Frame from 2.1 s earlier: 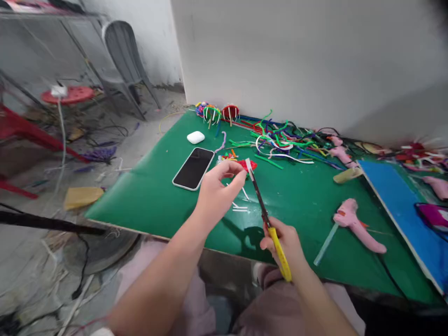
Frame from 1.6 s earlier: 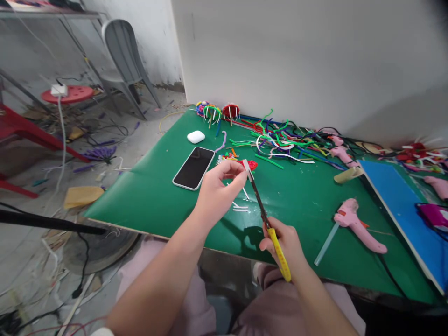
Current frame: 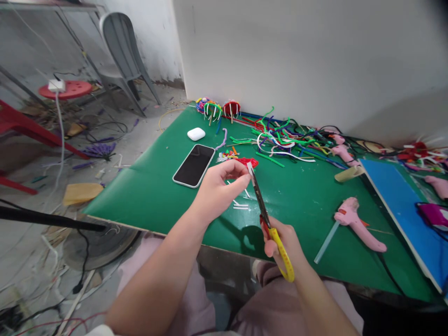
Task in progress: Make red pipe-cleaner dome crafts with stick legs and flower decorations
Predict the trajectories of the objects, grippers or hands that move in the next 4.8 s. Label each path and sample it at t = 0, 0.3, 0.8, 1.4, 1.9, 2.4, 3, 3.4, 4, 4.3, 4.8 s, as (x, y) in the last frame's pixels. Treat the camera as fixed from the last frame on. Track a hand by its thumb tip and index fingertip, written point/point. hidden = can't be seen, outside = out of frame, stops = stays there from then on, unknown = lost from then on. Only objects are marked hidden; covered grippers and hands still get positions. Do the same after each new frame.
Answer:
right hand: (271, 252)/(267, 240) (271, 252)/(268, 240) (267, 249)/(268, 240) (265, 248)/(268, 239) (263, 251)/(268, 239) (273, 253)/(263, 237) (260, 240)/(259, 235) (271, 253)/(264, 238) (267, 252)/(266, 239) stops

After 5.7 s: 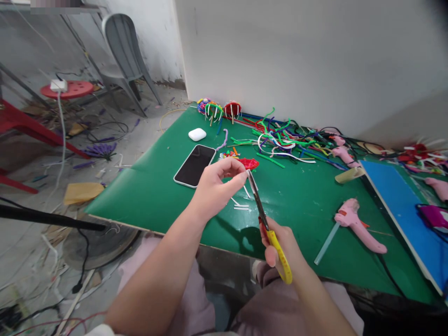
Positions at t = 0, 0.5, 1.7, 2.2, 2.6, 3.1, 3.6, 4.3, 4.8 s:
scissors with red and yellow handles: (267, 227) (267, 226) (267, 224) (267, 222) (270, 220) (271, 218) (269, 221) (273, 219) (274, 218)
short white pipe-cleaner piece: (251, 179) (252, 181) (252, 180) (250, 180) (251, 181) (254, 185) (246, 186) (244, 190) hidden
left hand: (250, 175)/(246, 178) (250, 177)/(248, 181) (247, 165)/(254, 168) (247, 171)/(254, 171) (240, 171)/(253, 173) (252, 179)/(255, 175) (245, 177)/(250, 171) (247, 176)/(256, 175) (243, 175)/(247, 170)
right hand: (256, 248)/(261, 238) (271, 253)/(264, 239) (256, 241)/(269, 238) (252, 231)/(270, 237) (263, 234)/(269, 235) (274, 238)/(269, 236) (290, 233)/(262, 242) (304, 213)/(270, 245) (314, 219)/(267, 241)

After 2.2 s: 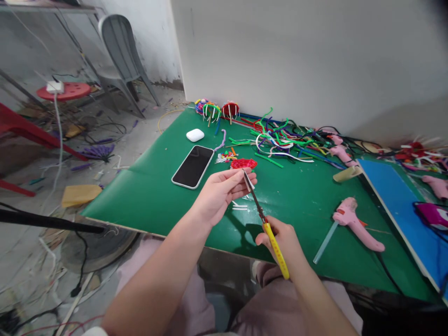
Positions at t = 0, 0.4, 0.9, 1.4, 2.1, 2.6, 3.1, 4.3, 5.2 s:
short white pipe-cleaner piece: (248, 180) (249, 182) (252, 185) (244, 186) (242, 190) hidden hidden hidden hidden
left hand: (244, 172)/(252, 171) (238, 171)/(251, 174) (250, 180)/(253, 175) (243, 177)/(248, 171) (245, 176)/(254, 175) (241, 175)/(245, 170) (259, 190)/(258, 186) (255, 190)/(260, 181) (252, 188)/(256, 187)
right hand: (250, 232)/(269, 237) (261, 235)/(268, 235) (272, 238)/(268, 236) (288, 233)/(261, 242) (302, 212)/(269, 245) (312, 219)/(266, 241) (298, 244)/(255, 235) (287, 243)/(256, 233) (282, 243)/(254, 233)

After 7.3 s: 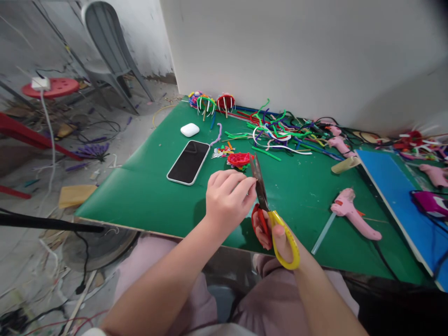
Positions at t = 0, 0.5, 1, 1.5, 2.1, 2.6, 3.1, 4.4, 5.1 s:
scissors with red and yellow handles: (267, 212) (266, 211) (265, 211) (265, 211) (267, 210) (265, 212) (278, 203) (292, 188) (292, 188)
left hand: (251, 184)/(255, 182) (252, 186)/(257, 184) (250, 184)/(252, 187) (245, 181)/(248, 183) (251, 185)/(254, 185) (249, 185)/(252, 187) (246, 177)/(246, 180) (268, 203)/(266, 206) (273, 209)/(263, 215)

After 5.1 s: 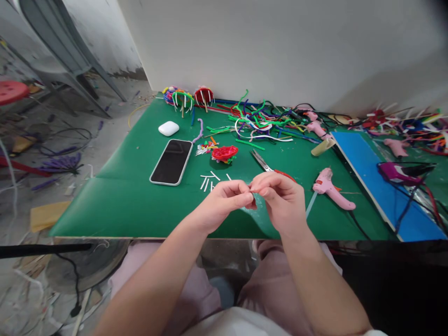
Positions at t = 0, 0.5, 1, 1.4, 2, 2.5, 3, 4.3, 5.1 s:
red pipe-cleaner dome: (225, 154) (225, 154) (225, 154) (225, 154) (229, 151) (235, 164) (232, 171) (256, 164) (241, 176)
left hand: (255, 196)/(248, 203) (199, 154)/(201, 153) (203, 156)/(201, 152) (200, 156)/(200, 151) (195, 154)/(197, 150) (230, 166)/(215, 146) (217, 164)/(216, 160) (43, 143)/(71, 163) (216, 181)/(211, 162)
right hand: (261, 188)/(258, 193) (235, 244)/(247, 255) unknown

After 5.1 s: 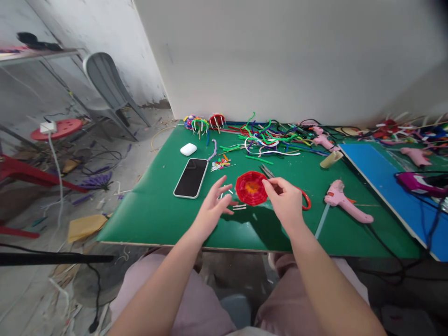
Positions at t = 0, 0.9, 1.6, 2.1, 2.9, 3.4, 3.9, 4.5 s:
red pipe-cleaner dome: (252, 189) (241, 184) (241, 189) (228, 190) (224, 205) (227, 206) stops
pink hot glue gun: (340, 198) (339, 198) (349, 191) (362, 179) (265, 233) (264, 245) stops
left hand: (231, 193)/(225, 177) (243, 192)/(239, 180) (240, 193)/(242, 186) (232, 190)/(223, 181) (225, 202)/(226, 192) (226, 211)/(230, 196) (225, 211)/(232, 196) (225, 212)/(233, 198)
right hand: (265, 181)/(264, 187) (332, 207)/(345, 198) (341, 199)/(347, 192) (355, 198)/(324, 190) (253, 237)/(252, 232) (257, 239)/(253, 238) stops

